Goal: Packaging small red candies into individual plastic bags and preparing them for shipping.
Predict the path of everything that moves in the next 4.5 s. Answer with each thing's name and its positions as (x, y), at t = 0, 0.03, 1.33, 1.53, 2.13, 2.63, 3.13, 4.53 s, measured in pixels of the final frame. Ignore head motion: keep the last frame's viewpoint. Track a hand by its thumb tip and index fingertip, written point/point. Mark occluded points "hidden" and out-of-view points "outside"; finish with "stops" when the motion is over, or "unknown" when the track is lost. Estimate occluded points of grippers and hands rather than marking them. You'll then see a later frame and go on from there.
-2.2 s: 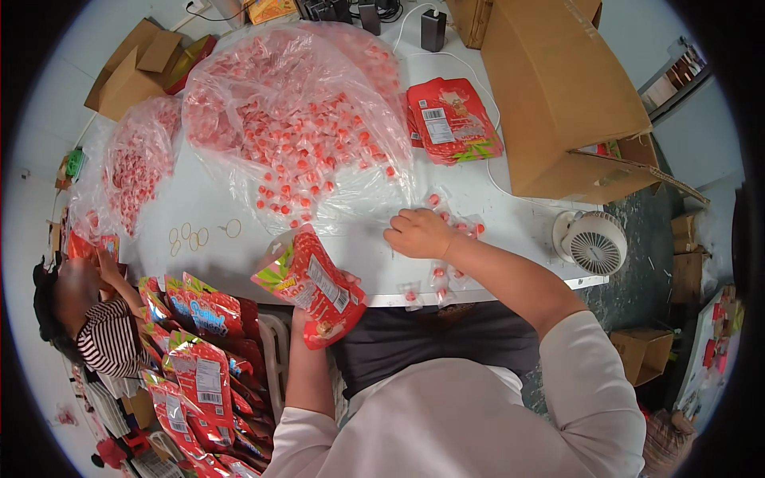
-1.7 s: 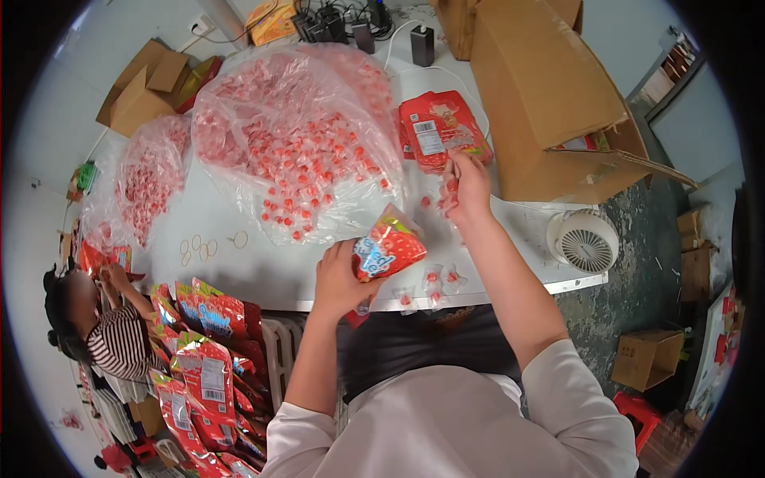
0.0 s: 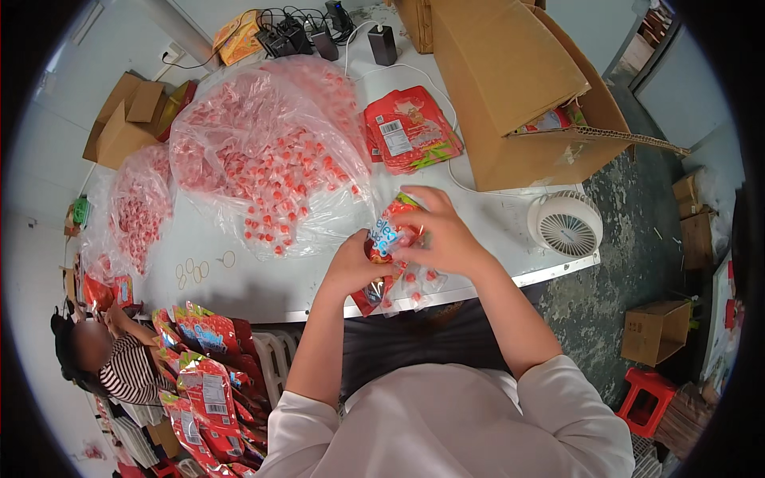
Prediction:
red candy pouch: (385, 245) (385, 245) (308, 268) (336, 271) (349, 284) (350, 285) (348, 284) (397, 268)
handful of wrapped red candies: (417, 283) (417, 283) (400, 228) (404, 224) (394, 220) (387, 220) (378, 218) (419, 223)
left hand: (390, 272)/(376, 247) (390, 272)/(376, 247) (330, 293)/(304, 264) (334, 298)/(305, 264) (347, 309)/(324, 273) (348, 310)/(327, 273) (346, 310)/(326, 274) (385, 298)/(370, 258)
right hand: (402, 241)/(399, 211) (403, 243)/(401, 218) (394, 254)/(402, 212) (403, 250)/(417, 204) (388, 233)/(390, 204) (384, 234)/(386, 214) (378, 235)/(376, 225) (413, 203)/(409, 201)

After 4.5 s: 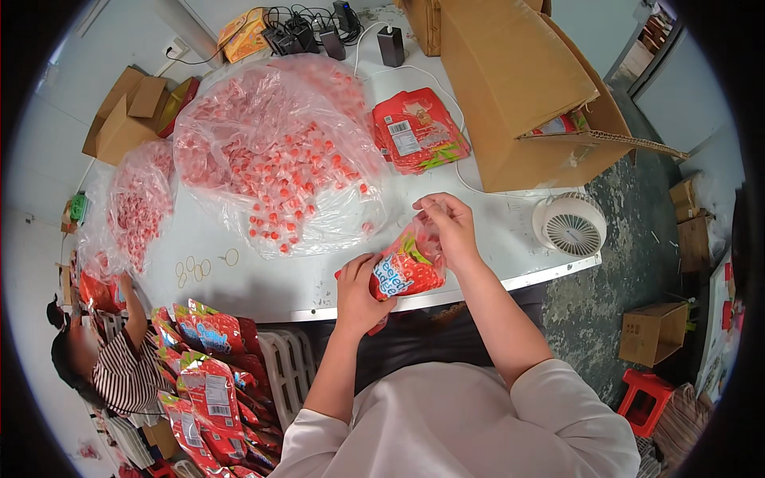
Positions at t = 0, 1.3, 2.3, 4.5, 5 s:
red candy pouch: (404, 266) (361, 301) (434, 315) stops
left hand: (392, 296)/(378, 257) (377, 323)/(339, 286) (431, 323)/(440, 297) (416, 314)/(416, 305) (410, 309)/(408, 306)
right hand: (423, 202)/(418, 200) (371, 242)/(375, 233) (449, 337)/(434, 331) (473, 293)/(471, 289) (464, 309)/(463, 290)

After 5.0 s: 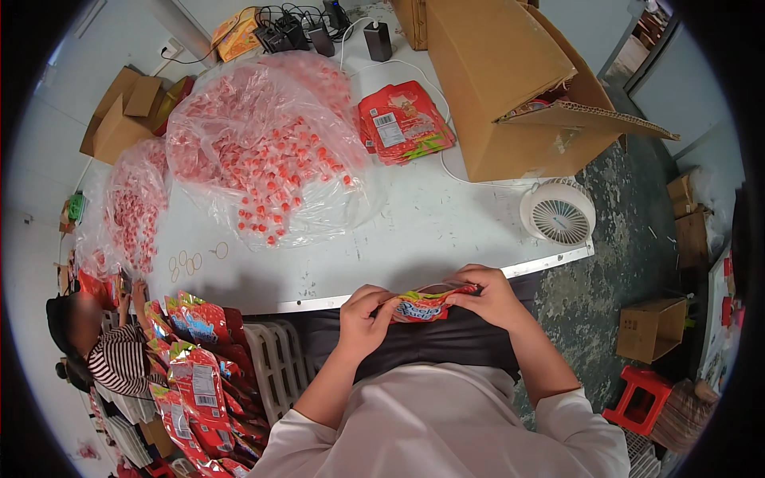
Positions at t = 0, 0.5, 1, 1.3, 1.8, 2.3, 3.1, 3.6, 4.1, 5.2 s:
red candy pouch: (424, 305) (417, 306) (420, 309) (419, 309) (418, 312) (416, 312) (415, 312) (415, 312) (390, 319) (185, 430)
red candy pouch: (405, 122) (405, 122) (405, 122) (405, 122) (405, 122) (405, 122) (405, 122) (405, 122) (405, 122) (412, 169)
left hand: (394, 300)/(392, 297) (383, 300)/(383, 294) (397, 301)/(395, 298) (397, 303)/(395, 298) (402, 317)/(404, 311) (409, 318)/(407, 315) (416, 324)/(410, 323) (407, 330)/(394, 329) (378, 343)/(379, 318) (204, 403)/(173, 406)
right hand: (449, 300)/(449, 280) (451, 296)/(446, 287) (441, 296)/(443, 287) (434, 297)/(437, 289) (436, 312)/(432, 307) (426, 317)/(425, 315) (436, 320)/(434, 321) (435, 318)/(428, 312) (426, 308)/(418, 295) (418, 214)/(416, 182)

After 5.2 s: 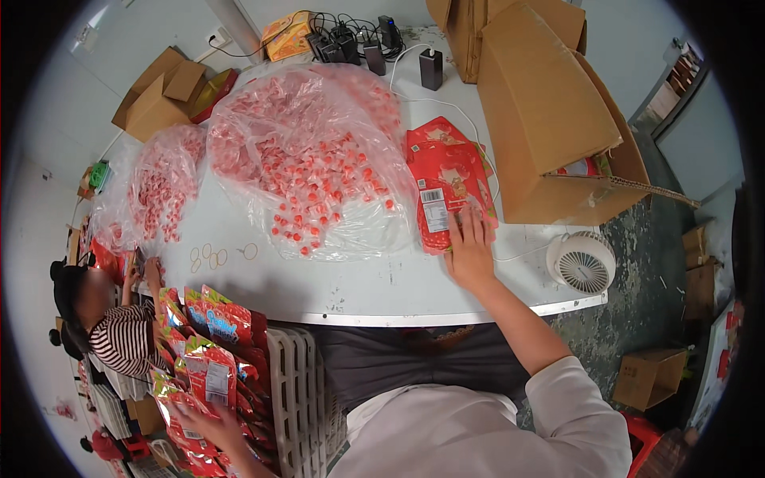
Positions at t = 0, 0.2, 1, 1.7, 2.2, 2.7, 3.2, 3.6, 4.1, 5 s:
red candy pouch: (452, 203) (453, 224) (462, 195) (451, 326) (457, 329) (468, 324) (427, 327) (433, 332) (427, 327) (432, 325)
left hand: (209, 398)/(177, 396) (313, 355)/(284, 332) (420, 352)/(421, 330) (450, 349)/(443, 354) (443, 359)/(439, 357) (430, 356)/(429, 357) (443, 375)/(448, 323) (459, 370)/(479, 310) (452, 358)/(475, 314) (454, 358)/(483, 321)
right hand: (449, 246)/(452, 216) (457, 266)/(452, 251) (474, 223)/(475, 217) (458, 314)/(440, 330) (441, 340)/(443, 348) (435, 349)/(437, 346) (440, 333)/(433, 323) (457, 332)/(454, 320) (472, 337)/(479, 328) (470, 335)/(454, 328)

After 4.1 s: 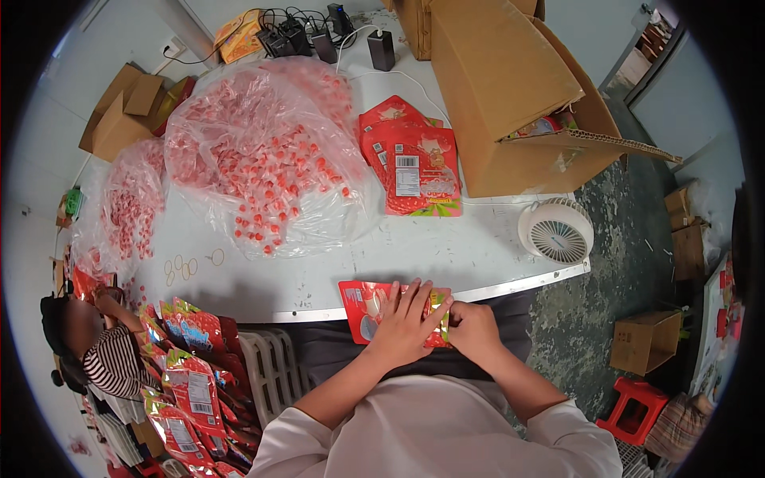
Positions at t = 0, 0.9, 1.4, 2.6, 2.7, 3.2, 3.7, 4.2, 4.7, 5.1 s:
red candy pouch: (396, 314) (401, 311) (398, 309) (420, 337) (419, 338) (419, 345) (337, 328) (336, 325) (282, 298) (287, 296)
handful of wrapped red candies: hidden hidden hidden hidden hidden hidden (294, 180) (297, 194) (303, 239) (298, 244)
left hand: (431, 343)/(448, 295) (433, 343)/(458, 302) (434, 338)/(465, 317) (426, 347)/(451, 327) (419, 351)/(445, 326) (409, 366)/(428, 323) (337, 351)/(312, 315) (338, 350)/(311, 313) (264, 317)/(288, 279) (263, 312)/(293, 275)
right hand: (448, 319)/(454, 309) (446, 318)/(429, 312) (425, 319)/(404, 315) (393, 357)/(376, 338) (394, 358)/(377, 340) (409, 364)/(390, 353) (307, 229)/(311, 187) (290, 207)/(292, 181) (328, 258)/(318, 226) (338, 266)/(327, 234)

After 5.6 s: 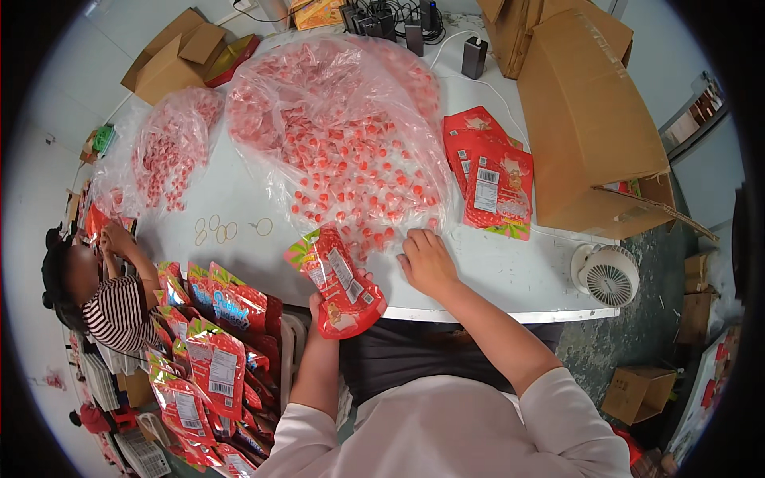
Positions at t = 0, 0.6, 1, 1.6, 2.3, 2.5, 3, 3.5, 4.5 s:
red candy pouch: (337, 282) (336, 282) (332, 286) (331, 298) stops
few wrapped red candies: hidden hidden (452, 266) (461, 263) (483, 264) stops
left hand: (308, 295)/(347, 263) (312, 296)/(347, 261) (305, 308)/(348, 265) (303, 324)/(343, 274) (304, 325)/(347, 277) stops
right hand: (401, 260)/(405, 245) (387, 270)/(386, 256) (397, 280)/(391, 259) (408, 277)/(406, 261) (408, 280)/(408, 265) (406, 248)/(414, 223) (402, 247)/(413, 206) (413, 264)/(413, 236) (388, 256)/(394, 231)

